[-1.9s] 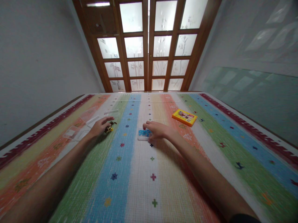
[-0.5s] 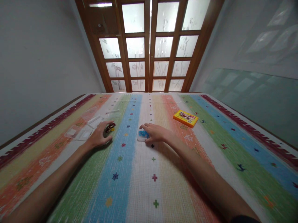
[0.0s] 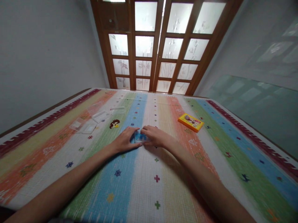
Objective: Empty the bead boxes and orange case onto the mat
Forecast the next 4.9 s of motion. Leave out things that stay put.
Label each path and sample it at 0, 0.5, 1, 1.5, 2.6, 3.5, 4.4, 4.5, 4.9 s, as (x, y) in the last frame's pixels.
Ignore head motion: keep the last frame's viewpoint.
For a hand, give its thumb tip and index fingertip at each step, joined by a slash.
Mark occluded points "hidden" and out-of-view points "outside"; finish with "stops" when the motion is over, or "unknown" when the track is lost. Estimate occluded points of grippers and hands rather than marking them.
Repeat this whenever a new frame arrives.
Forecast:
clear hinged plastic box: (140, 137) (136, 139) (136, 138) (137, 137) (143, 133) (143, 134) (143, 132) (143, 132) (140, 130)
left hand: (142, 144)/(141, 130) (140, 145)/(141, 132) (139, 145)/(142, 132) (140, 144)/(141, 132) (141, 144)/(135, 123) (140, 143)/(135, 122) (141, 142)/(138, 127) (140, 142)/(138, 127) (138, 139)/(136, 122)
right hand: (143, 143)/(140, 136) (140, 140)/(138, 140) (140, 141)/(138, 141) (141, 143)/(140, 140) (150, 126)/(150, 125) (149, 130)/(147, 129) (149, 131)/(148, 131) (149, 131)/(148, 130) (146, 127)/(144, 121)

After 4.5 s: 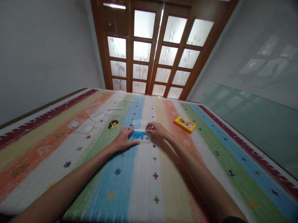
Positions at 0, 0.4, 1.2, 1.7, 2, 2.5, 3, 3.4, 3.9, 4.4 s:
clear hinged plastic box: (141, 133) (139, 130) (139, 129) (136, 128) (127, 123) (109, 115) stops
bunch of blue beads: (141, 136) (139, 132) (138, 131) (136, 130) (128, 125) (110, 118) (108, 118) (109, 119) (111, 120) (113, 122)
left hand: (139, 142)/(137, 127) (137, 139)/(135, 122) (134, 138)/(132, 118) (132, 137)/(130, 118) (126, 129)/(121, 111) (110, 121)/(104, 106) (107, 122)/(107, 108) (107, 122)/(109, 111) (106, 124)/(111, 112) (107, 125)/(115, 118)
right hand: (147, 131)/(146, 131) (145, 128)/(143, 122) (145, 128)/(143, 120) (145, 127)/(144, 120) (146, 129)/(146, 126) (146, 131)/(147, 130) stops

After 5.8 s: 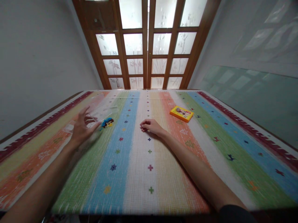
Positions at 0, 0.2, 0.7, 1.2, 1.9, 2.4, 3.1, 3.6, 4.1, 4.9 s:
clear hinged plastic box: (95, 114) (113, 113) (131, 113) (131, 111) (132, 111) (132, 110) (127, 108) stops
left hand: (101, 122)/(90, 107) (114, 122)/(108, 108) (131, 122)/(130, 122) (130, 119)/(131, 119) (128, 116)/(130, 117) (133, 117)/(137, 115) (125, 115)/(128, 115) (125, 115)/(130, 113) (112, 124)/(110, 118) (116, 121)/(114, 120)

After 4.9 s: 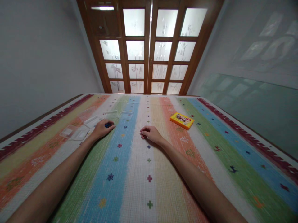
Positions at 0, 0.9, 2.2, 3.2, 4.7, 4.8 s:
left hand: (115, 126)/(113, 125) (115, 134)/(112, 123) (113, 131)/(112, 124) (114, 127)/(114, 127) (104, 129)/(108, 130) (103, 128)/(106, 134)
right hand: (141, 133)/(140, 133) (141, 134)/(140, 133) (141, 134)/(140, 133) (141, 134)/(140, 133) (178, 124)/(181, 117) (177, 124)/(181, 117)

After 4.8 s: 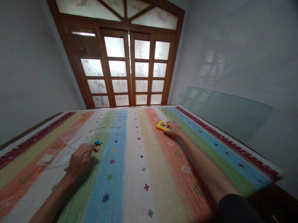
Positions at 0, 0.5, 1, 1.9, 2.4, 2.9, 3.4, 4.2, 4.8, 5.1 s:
orange hinged case: (163, 126) (143, 145) (128, 159) (132, 152) (133, 154) (133, 154) (128, 150) (107, 144) (73, 135) (76, 134)
bunch of green beads: hidden hidden hidden (130, 166) (130, 166) (132, 165) (129, 163) (113, 155) (88, 145) (87, 147)
left hand: (94, 146)/(97, 152) (123, 163)/(122, 147) (124, 173)/(123, 149) (124, 172)/(124, 152) (124, 172)/(125, 157) (128, 172)/(127, 158) (118, 154)/(118, 144) (106, 152)/(102, 141) (75, 144)/(67, 136) (77, 144)/(72, 135)
right hand: (163, 131)/(165, 124) (148, 156)/(144, 144) (134, 172)/(130, 156) (139, 132)/(138, 133) (141, 137)/(141, 139) (144, 150)/(148, 153) (141, 147)/(142, 148) (139, 144)/(141, 151) (140, 146)/(143, 153) (140, 146)/(143, 153)

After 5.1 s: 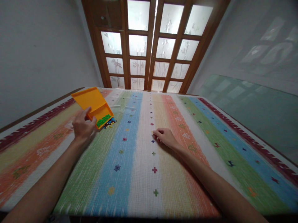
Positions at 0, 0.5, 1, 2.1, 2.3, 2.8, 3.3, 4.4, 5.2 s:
orange hinged case: (94, 107) (99, 107) (102, 106) (108, 107) (106, 107) (124, 123) (131, 133) (147, 113) (146, 113)
bunch of green beads: (103, 121) (105, 120) (108, 123) (108, 124) (108, 124) (108, 124) (108, 124) (108, 124) (113, 122)
left hand: (95, 117)/(90, 108) (97, 117)/(96, 109) (99, 119)/(100, 110) (97, 119)/(100, 116) (96, 118)/(98, 115) (117, 126)/(115, 117) (124, 128)/(123, 120) (87, 115)/(88, 112) (115, 128)/(113, 119)
right hand: (153, 131)/(155, 138) (153, 132)/(155, 139) (154, 131)/(155, 139) (153, 132)/(155, 139) (153, 132)/(155, 139) (147, 138)/(147, 131) (139, 151)/(143, 152) (146, 122)/(147, 124) (159, 130)/(158, 128)

